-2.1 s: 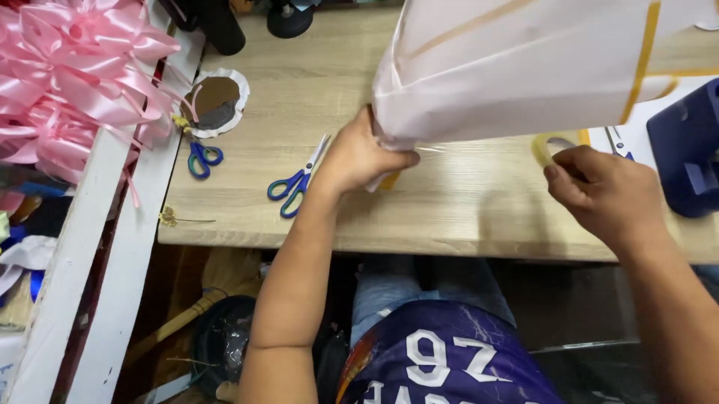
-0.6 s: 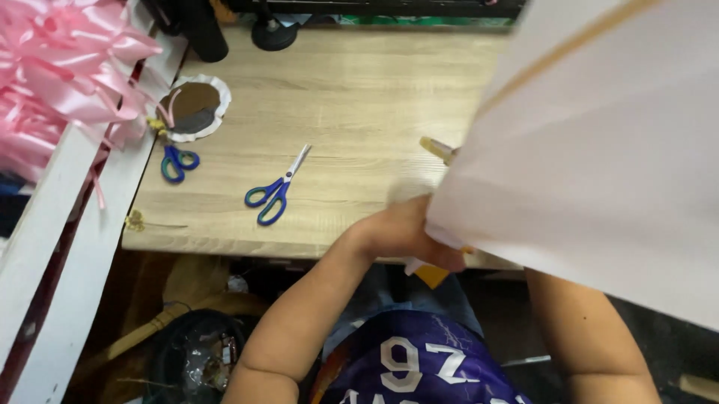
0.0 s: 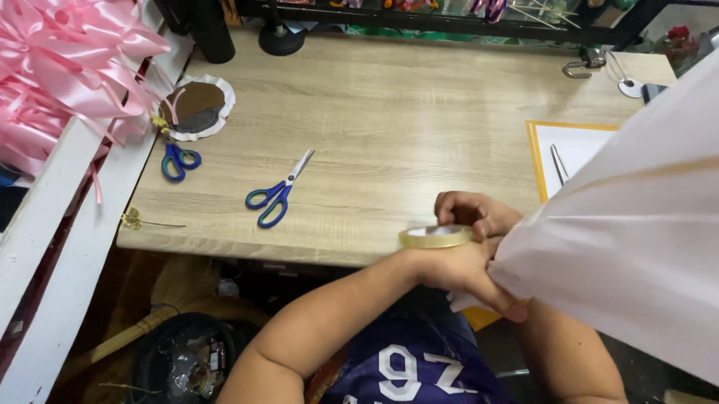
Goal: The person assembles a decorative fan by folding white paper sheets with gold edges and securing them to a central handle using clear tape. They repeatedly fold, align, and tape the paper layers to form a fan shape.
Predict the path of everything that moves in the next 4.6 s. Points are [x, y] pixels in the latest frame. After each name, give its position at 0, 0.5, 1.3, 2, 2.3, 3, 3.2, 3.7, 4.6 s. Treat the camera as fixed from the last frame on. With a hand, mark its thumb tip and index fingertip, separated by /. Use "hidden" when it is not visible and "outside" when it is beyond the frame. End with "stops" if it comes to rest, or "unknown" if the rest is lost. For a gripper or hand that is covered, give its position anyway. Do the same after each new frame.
white paper fan with gold edges and yellow handle: [618, 236] [571, 99] [494, 105] [380, 94] [313, 93] [302, 94] [298, 92] [299, 95] [300, 98]
roll of clear yellowish tape: [435, 236] [424, 197] [473, 199] [402, 171] [362, 147] [352, 148] stops
scissors with blue and green handles: [282, 190] [282, 190] [282, 190] [282, 190] [282, 190] [318, 205] [349, 224] [344, 201] [350, 197]
left hand: [514, 319]/[529, 261] [443, 169]/[433, 133] [426, 190]/[394, 144] [342, 174]/[304, 143] [309, 165]/[268, 156] [294, 167]/[249, 157] stops
right hand: [481, 230]/[445, 223] [479, 179]/[479, 184] [471, 213]/[469, 206] [400, 180]/[401, 166] [353, 168]/[358, 150] [337, 217]/[340, 202] [363, 239]/[373, 229] [350, 207]/[348, 220] [364, 216]/[375, 204]

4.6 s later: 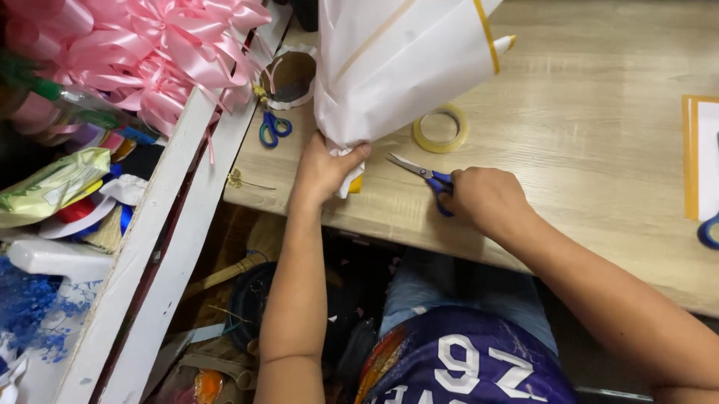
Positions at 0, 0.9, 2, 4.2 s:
white paper fan with gold edges and yellow handle: [393, 70] [463, 88] [548, 79] [547, 90]
scissors with blue and green handles: [434, 178] [422, 169] stops
left hand: [376, 148]/[338, 134] [446, 181]/[452, 164] [511, 196]/[497, 161] [510, 207]/[525, 192]
right hand: [446, 200]/[460, 188] [461, 165]/[463, 166] [524, 180]/[523, 166] outside

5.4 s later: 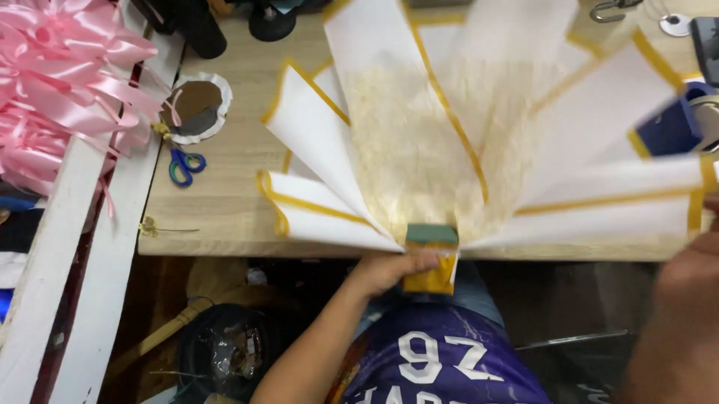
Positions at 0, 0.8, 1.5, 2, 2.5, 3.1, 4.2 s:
white paper fan with gold edges and yellow handle: [449, 151] [440, 88] [442, 92] [439, 94] [438, 100] [427, 96] [424, 108]
left hand: [436, 261]/[439, 239] [440, 151]/[427, 138] [398, 141]/[393, 156] [395, 138]/[390, 157] [395, 139]/[390, 156] [366, 159]/[341, 138] [387, 183]/[386, 171]
right hand: outside/[703, 177] [442, 199]/[441, 189] [438, 201]/[441, 198] [435, 203]/[441, 204] [432, 205]/[438, 205] [438, 214]/[445, 202] [439, 223]/[443, 203]

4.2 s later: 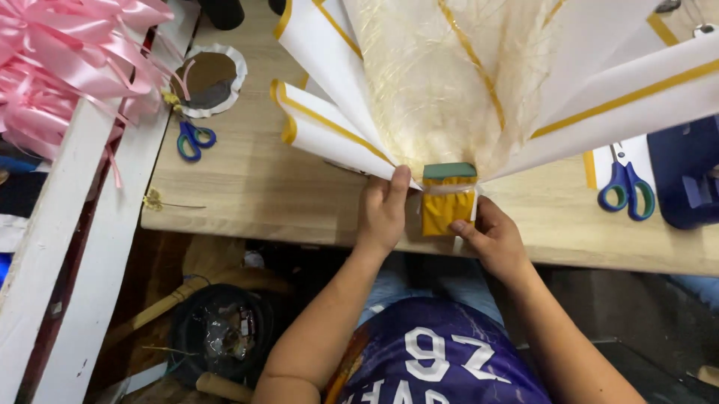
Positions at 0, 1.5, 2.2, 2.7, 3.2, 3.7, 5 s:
white paper fan with gold edges and yellow handle: [449, 99] [442, 89] outside [412, 17] [446, 40] [405, 41] [300, 29]
left hand: [405, 174]/[403, 162] [450, 209]/[432, 171] [401, 104]/[385, 68] [409, 119]/[391, 85] [447, 147]/[415, 116] [421, 138]/[382, 122] [327, 95]/[307, 96]
right hand: [453, 219]/[457, 199] [449, 231]/[456, 192] [523, 178]/[533, 148] [504, 184]/[509, 161] [436, 170]/[449, 143] [432, 175]/[434, 148] [473, 324]/[524, 342]

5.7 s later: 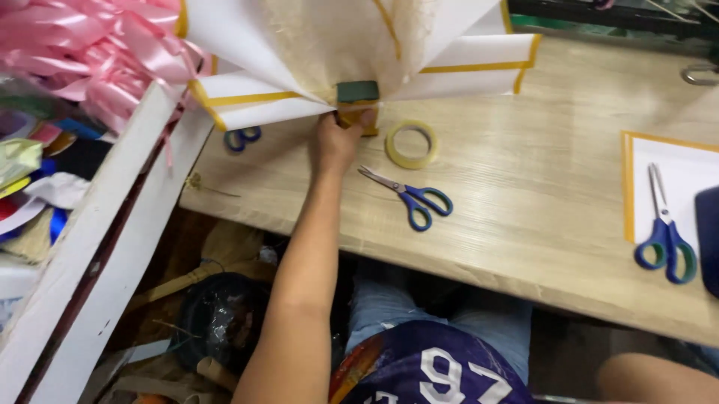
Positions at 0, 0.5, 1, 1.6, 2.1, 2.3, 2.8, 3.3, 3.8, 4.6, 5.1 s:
left hand: [373, 114]/[343, 110] [369, 114]/[350, 123] [367, 113]/[351, 118] [367, 111]/[349, 99] [366, 112]/[349, 117] [366, 111]/[344, 113] [366, 111]/[352, 103] stops

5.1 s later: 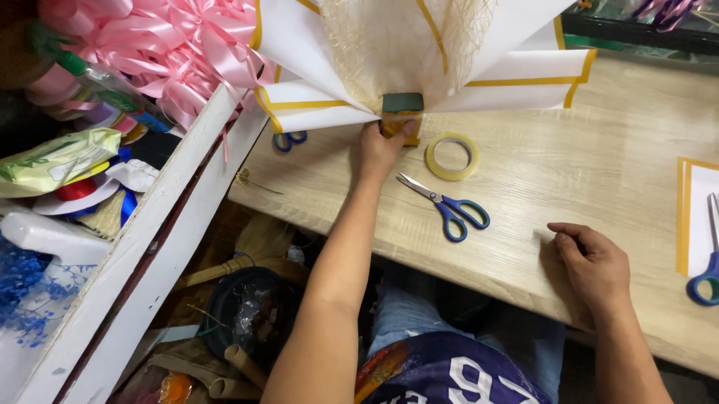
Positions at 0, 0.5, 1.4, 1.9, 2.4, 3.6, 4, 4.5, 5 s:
white paper fan with gold edges and yellow handle: [404, 58] [406, 60] [404, 60] [404, 61] [409, 62] [370, 108] [369, 105] [371, 108] [406, 101]
left hand: [413, 123]/[394, 115] [414, 123]/[396, 109] [415, 122]/[397, 111] [415, 123]/[395, 109] [414, 127]/[394, 112] [366, 185]/[335, 159] [361, 184]/[331, 153] [368, 183]/[322, 145] [390, 163]/[375, 136]
right hand: [562, 237]/[553, 227] [562, 238]/[553, 229] [562, 238]/[553, 228] [563, 238]/[554, 228] [564, 236]/[556, 226] [562, 237]/[554, 228] [562, 238]/[552, 229] [565, 237]/[556, 229] [691, 329]/[683, 315]

